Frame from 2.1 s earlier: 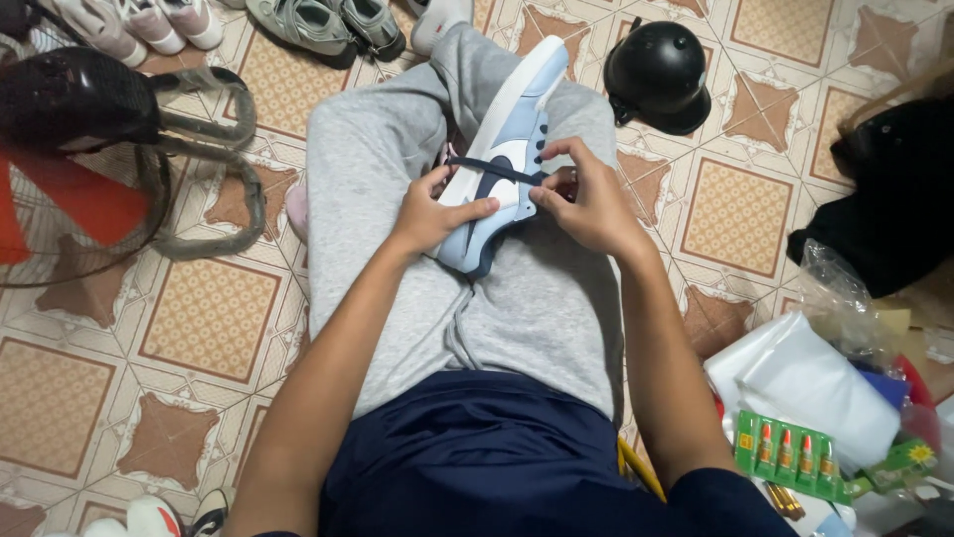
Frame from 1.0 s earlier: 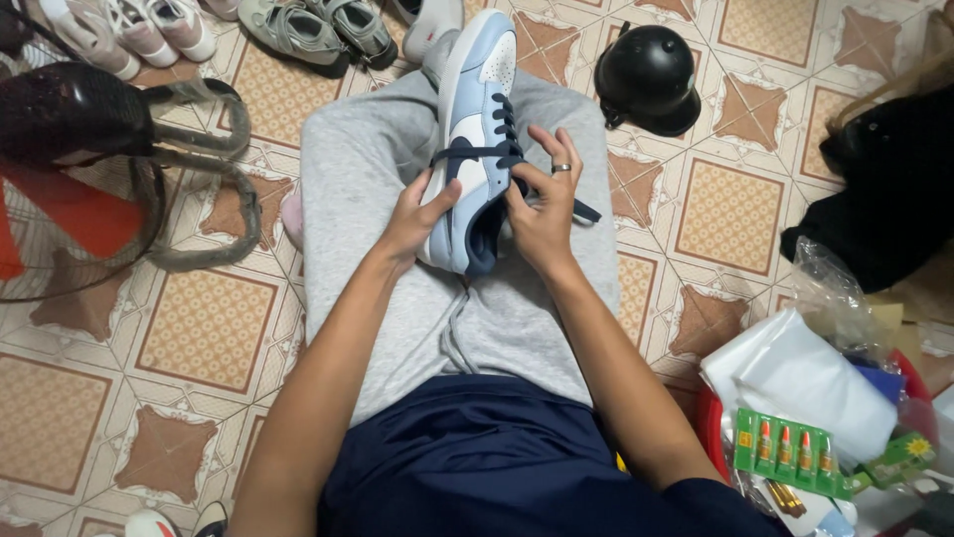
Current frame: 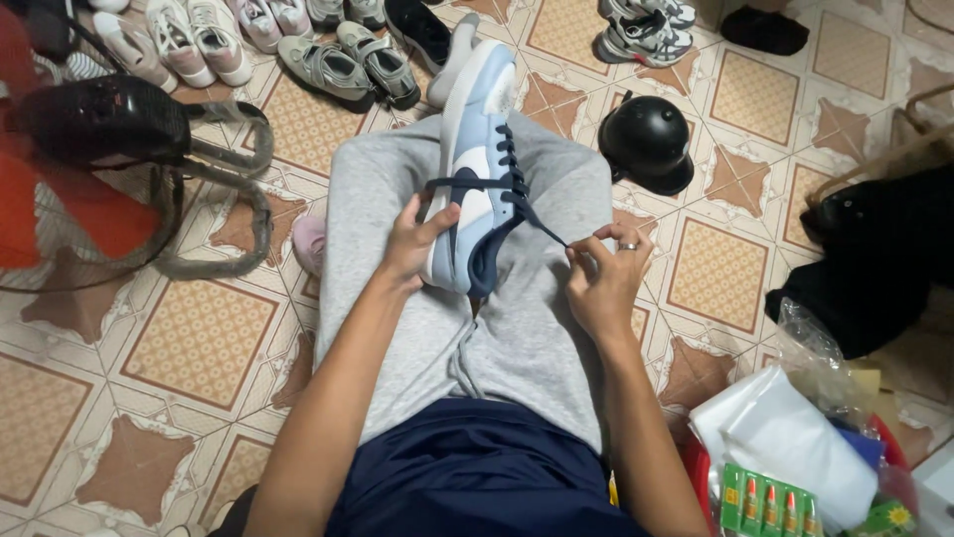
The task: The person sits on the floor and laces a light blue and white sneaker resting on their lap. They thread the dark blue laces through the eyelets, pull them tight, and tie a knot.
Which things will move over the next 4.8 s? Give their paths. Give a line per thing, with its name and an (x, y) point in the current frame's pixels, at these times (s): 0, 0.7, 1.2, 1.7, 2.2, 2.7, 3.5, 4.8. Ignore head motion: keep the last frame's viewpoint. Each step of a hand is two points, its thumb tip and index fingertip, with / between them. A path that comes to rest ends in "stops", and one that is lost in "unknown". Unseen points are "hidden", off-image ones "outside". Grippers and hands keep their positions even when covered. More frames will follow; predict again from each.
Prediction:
light blue and white sneaker: (477, 169) (404, 149) (377, 186) (404, 189) (414, 190) (418, 193) stops
dark blue shoelace: (510, 186) (448, 179) (386, 174) (445, 197) (453, 194) (452, 199) (469, 199) (471, 207)
left hand: (463, 206)/(450, 190) (378, 204)/(424, 190) (382, 231)/(420, 206) (436, 259)/(454, 236) (440, 250)/(446, 219) (429, 227)/(448, 209) (428, 253)/(438, 223) (411, 249)/(448, 231)
right hand: (567, 251)/(572, 253) (629, 258)/(632, 258) (594, 256)/(592, 250) (487, 239)/(478, 225) (501, 219)/(493, 218) (514, 221)/(515, 224) (508, 223)/(493, 208) (488, 229)/(487, 224)

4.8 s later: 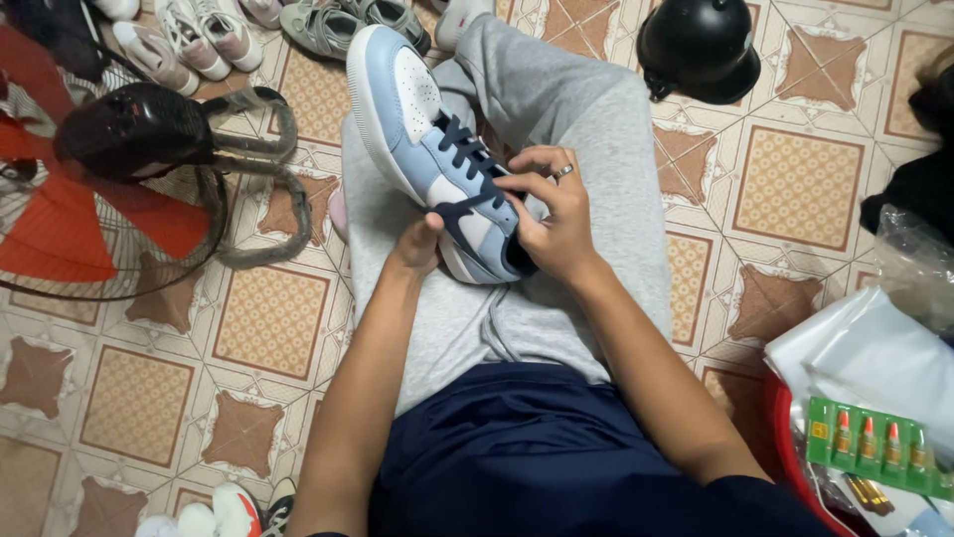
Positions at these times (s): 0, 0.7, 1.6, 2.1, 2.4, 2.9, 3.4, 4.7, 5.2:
light blue and white sneaker: (440, 155) (439, 160) (417, 158) (410, 160) (408, 163) (437, 161) (450, 168) (460, 168) (451, 168)
dark blue shoelace: (475, 167) (477, 177) (451, 171) (440, 170) (437, 170) (479, 164) (476, 177) (485, 179) (477, 213)
left hand: (430, 216)/(470, 191) (393, 196)/(476, 172) (397, 194)/(445, 165) (391, 194)/(439, 162) (384, 192)/(447, 163) (457, 221)/(466, 208) (496, 243)/(483, 201) (426, 197)/(450, 172) (376, 164)/(447, 150)
right hand: (497, 190)/(494, 185) (508, 212)/(492, 194) (482, 206)/(479, 203) (494, 205)/(488, 211) (492, 211)/(492, 217) (486, 212)/(487, 182) (506, 217)/(494, 210) (413, 388)/(404, 370) (570, 253)/(551, 208)

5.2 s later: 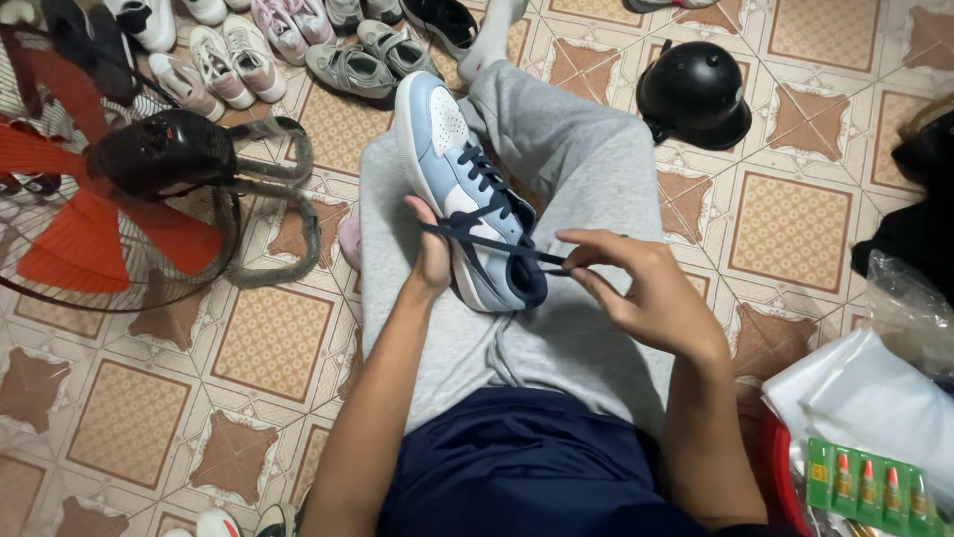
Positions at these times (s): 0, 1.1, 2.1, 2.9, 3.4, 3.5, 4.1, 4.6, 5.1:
light blue and white sneaker: (467, 194) (460, 197) (449, 205) (447, 199) (447, 199) (445, 198) (442, 201) (459, 192) (467, 183)
dark blue shoelace: (489, 236) (471, 223) (467, 200) (465, 196) (466, 197) (466, 196) (463, 202) (463, 191) (475, 183)
left hand: (396, 189)/(463, 177) (408, 171)/(474, 203) (377, 223)/(427, 244) (362, 237)/(416, 255) (361, 236)/(416, 252) (361, 236)/(416, 251) (373, 228)/(427, 241) (401, 166)/(472, 188) (403, 157)/(476, 178)
right hand: (577, 276)/(560, 233) (568, 271)/(574, 271) (518, 211)/(508, 209) (515, 205)/(508, 213) (510, 207)/(506, 217) (510, 208)/(505, 217) (495, 217)/(491, 222) (500, 218)/(500, 210) (503, 218)/(520, 194)

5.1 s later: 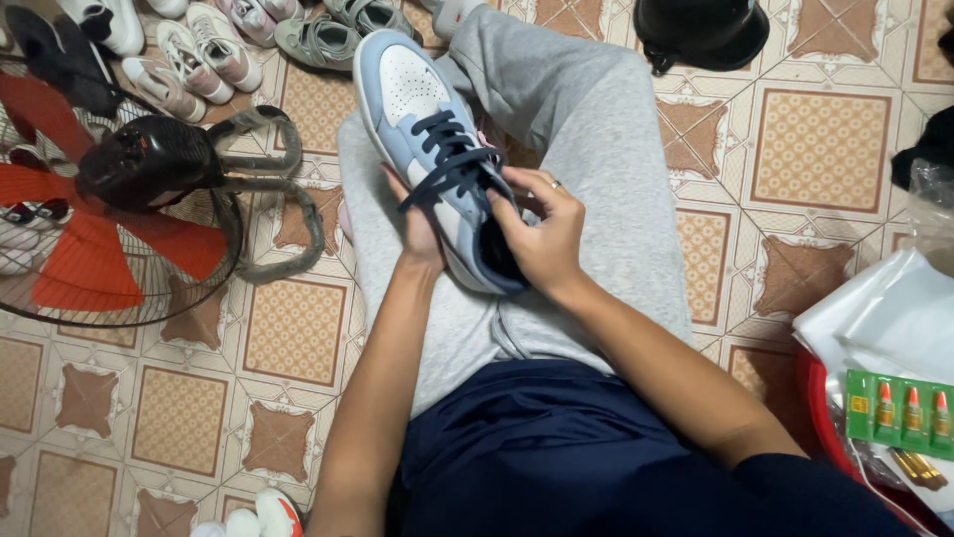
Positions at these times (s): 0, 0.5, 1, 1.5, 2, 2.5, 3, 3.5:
light blue and white sneaker: (443, 164) (476, 172) (475, 169) (474, 181) (475, 192) (471, 193) (459, 194) (453, 205)
dark blue shoelace: (452, 163) (476, 158) (476, 148) (489, 154) (483, 162) (481, 159) (462, 173) (480, 208)
left hand: (369, 147)/(455, 155) (413, 156)/(455, 161) (495, 209)/(492, 192) (503, 180)/(492, 181) (488, 182)/(483, 183) (483, 183)/(482, 187) (482, 212)/(481, 219) (408, 308)/(420, 297)
right hand: (487, 195)/(501, 167) (518, 178)/(526, 162) (512, 181)/(519, 161) (515, 184)/(512, 167) (502, 187)/(499, 170) (501, 187)/(495, 171) (498, 204)/(489, 183) (501, 209)/(494, 189)

